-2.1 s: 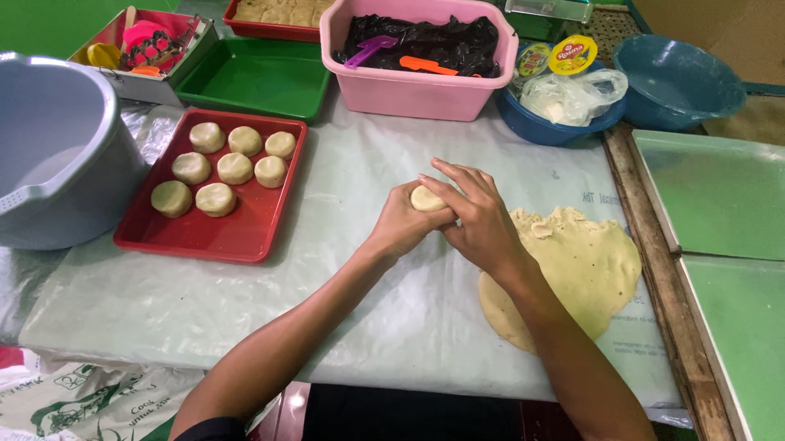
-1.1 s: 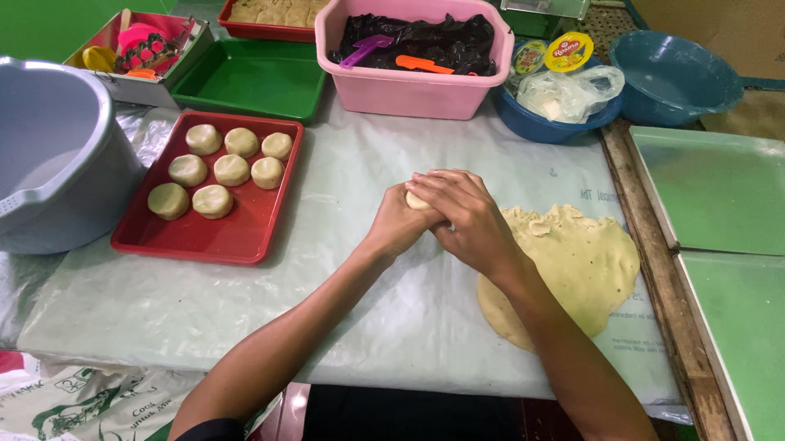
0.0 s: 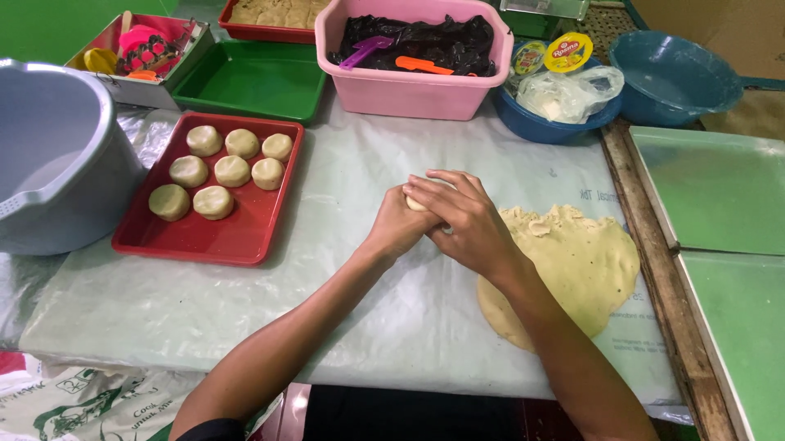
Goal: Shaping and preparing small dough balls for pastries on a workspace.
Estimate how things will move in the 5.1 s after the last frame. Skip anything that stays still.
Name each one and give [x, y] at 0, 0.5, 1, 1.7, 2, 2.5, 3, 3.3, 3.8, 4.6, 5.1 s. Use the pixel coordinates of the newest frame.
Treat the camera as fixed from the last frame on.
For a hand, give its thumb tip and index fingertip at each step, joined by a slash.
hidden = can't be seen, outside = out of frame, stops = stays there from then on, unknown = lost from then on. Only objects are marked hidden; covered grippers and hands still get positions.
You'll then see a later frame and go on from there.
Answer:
small round dough ball: [416, 202] [417, 200] [415, 199] [420, 197] [421, 196] [421, 197] [419, 193] [429, 192] [437, 194] [441, 183] [436, 186]
left hand: [443, 214]/[442, 211] [445, 210]/[445, 204] [444, 208]/[441, 201] [445, 206]/[443, 197] [445, 204]/[442, 196] [445, 205]/[443, 195] [418, 172]/[434, 177] [428, 175]/[426, 162] [456, 200]/[434, 165] [420, 164]/[453, 180] [447, 189]/[454, 181]
right hand: [435, 226]/[407, 187] [432, 224]/[408, 184] [437, 219]/[411, 185] [439, 216]/[420, 172] [438, 217]/[421, 172] [437, 217]/[420, 175] [410, 224]/[437, 147] [420, 217]/[427, 176] [428, 209]/[432, 175] [428, 205]/[445, 164] [431, 214]/[438, 167]

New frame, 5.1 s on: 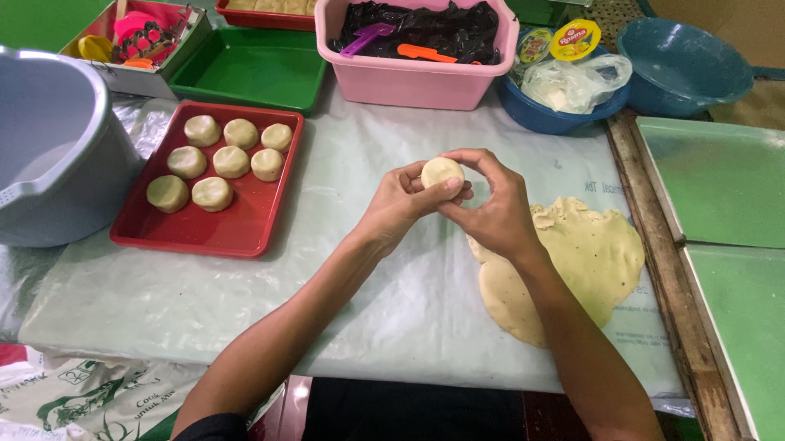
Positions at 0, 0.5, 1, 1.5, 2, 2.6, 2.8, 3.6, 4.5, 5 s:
small round dough ball: [442, 176] [441, 190] [442, 193] [514, 139] [286, 156] [257, 190] [252, 192] [251, 192] [246, 183] [246, 183]
left hand: [453, 180]/[460, 172] [452, 184]/[454, 170] [455, 200]/[432, 172] [429, 169]/[426, 174] [453, 211]/[445, 213] [460, 236]/[445, 209] [458, 236]/[441, 208] [451, 235]/[438, 209] [445, 236]/[435, 212] [450, 220]/[443, 208]
right hand: [436, 206]/[444, 157] [425, 214]/[427, 162] [437, 217]/[430, 171] [482, 163]/[498, 141] [234, 202]/[204, 161] [225, 221]/[210, 183] [226, 218]/[208, 185] [228, 218]/[201, 188] [224, 209]/[219, 190] [328, 169]/[322, 144]

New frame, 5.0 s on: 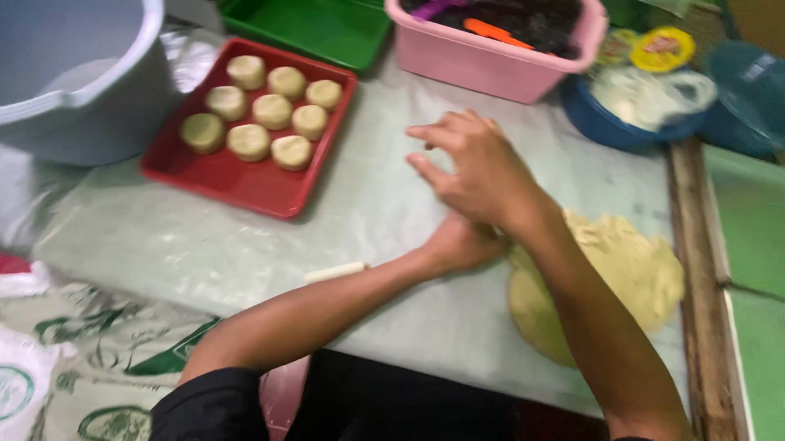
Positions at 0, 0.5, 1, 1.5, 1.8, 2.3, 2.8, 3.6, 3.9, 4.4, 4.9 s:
small piece of dough: hidden hidden hidden [602, 225] [616, 215] [665, 211] [715, 234] [550, 200] [528, 187] [527, 182] [567, 176]
left hand: [508, 234]/[501, 221] [561, 232]/[547, 192] [602, 246]/[593, 207] [572, 221]/[556, 212] [600, 258]/[584, 223] [593, 260]/[590, 237] [587, 260]/[583, 234] [575, 195]/[588, 186] [557, 181]/[564, 184] [567, 184]/[530, 209] [521, 129]/[567, 170]
right hand: [414, 161]/[411, 135] [605, 182]/[605, 174] [593, 203]/[587, 211] [582, 212]/[587, 226] [605, 193]/[610, 222] [663, 176]/[651, 217] outside/[739, 231] [574, 218]/[568, 196] [576, 209]/[579, 196] [575, 206]/[569, 201] [546, 181]/[567, 140]

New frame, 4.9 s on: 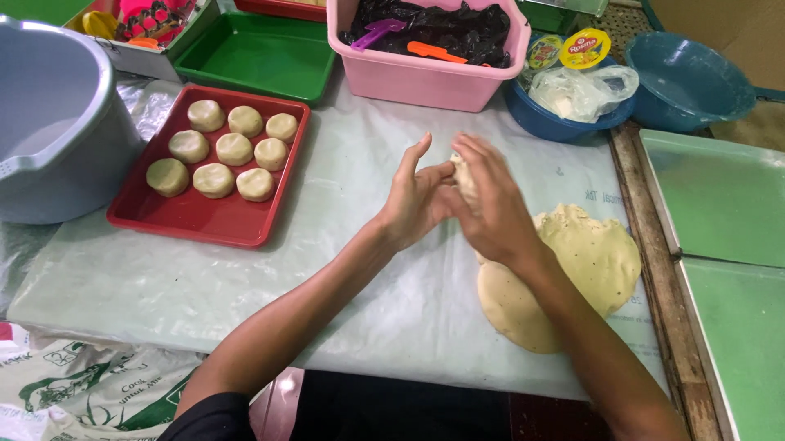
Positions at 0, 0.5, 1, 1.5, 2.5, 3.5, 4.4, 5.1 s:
small piece of dough: [464, 178] [478, 169] [416, 176] [435, 198] [439, 195] [426, 199] [408, 187] [442, 182]
left hand: [423, 138]/[477, 169] [411, 138]/[459, 172] [431, 165]/[454, 165] [462, 233]/[452, 224] [460, 205]/[459, 202] [433, 177]/[444, 184] [433, 155]/[404, 202] [383, 129]/[462, 154]
right hand: [447, 184]/[458, 144] [458, 138]/[460, 167] [426, 190]/[417, 164] [440, 205]/[433, 192] [456, 191]/[449, 183] [519, 214]/[517, 211] [496, 202]/[499, 177] [414, 167]/[411, 152]

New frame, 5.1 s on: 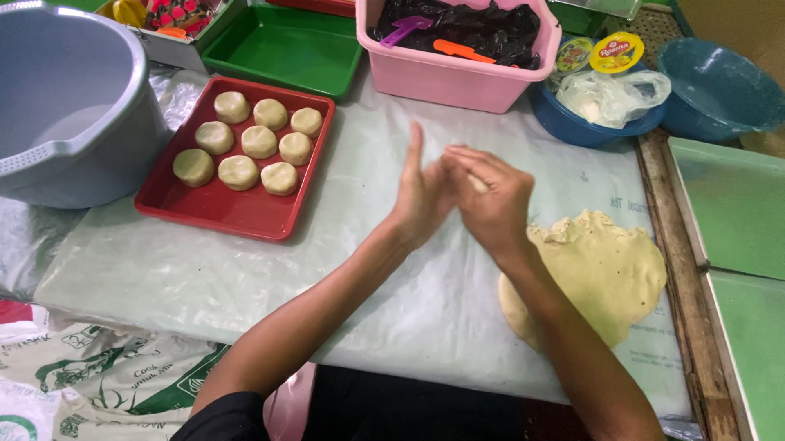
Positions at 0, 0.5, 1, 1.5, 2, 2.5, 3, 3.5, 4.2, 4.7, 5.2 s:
small piece of dough: [476, 183] [476, 210] [500, 209] [451, 204] [485, 207] [518, 210] [504, 203] [461, 198] [463, 169] [469, 177] [468, 181]
left hand: [419, 126]/[495, 154] [447, 166]/[496, 152] [496, 217]/[480, 135] [430, 164]/[403, 107] [477, 189]/[451, 104] [540, 269]/[521, 153] [513, 218]/[485, 130] [460, 156]/[431, 96] [478, 159]/[483, 179] [484, 166]/[478, 157] [490, 179]/[462, 140]
right hand: [448, 165]/[445, 150] [490, 188]/[508, 102] [553, 183]/[537, 104] [486, 178]/[445, 157] [490, 194]/[458, 150] [567, 158]/[520, 125] [588, 163]/[520, 115] [517, 184]/[447, 160] [468, 206]/[477, 141] [454, 194]/[484, 164] [452, 197]/[468, 149]

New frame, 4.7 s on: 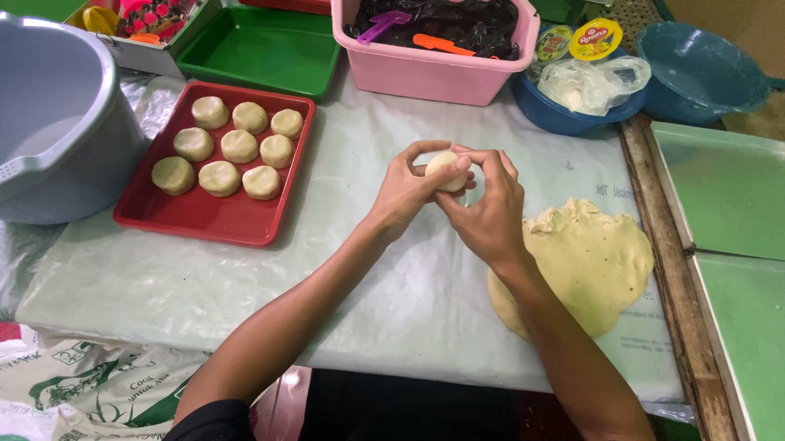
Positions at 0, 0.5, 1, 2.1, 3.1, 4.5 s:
small piece of dough: [446, 172] [447, 175] [455, 189] [454, 175] stops
left hand: [459, 160]/[457, 150] [467, 172]/[440, 134] [476, 186]/[444, 133] [466, 182]/[447, 136] [471, 175]/[447, 139] [470, 172]/[451, 136]
right hand: [433, 189]/[461, 157] [432, 192]/[445, 143] [431, 198]/[441, 170] [444, 201]/[444, 147] [432, 206]/[442, 145] [432, 204]/[442, 148]

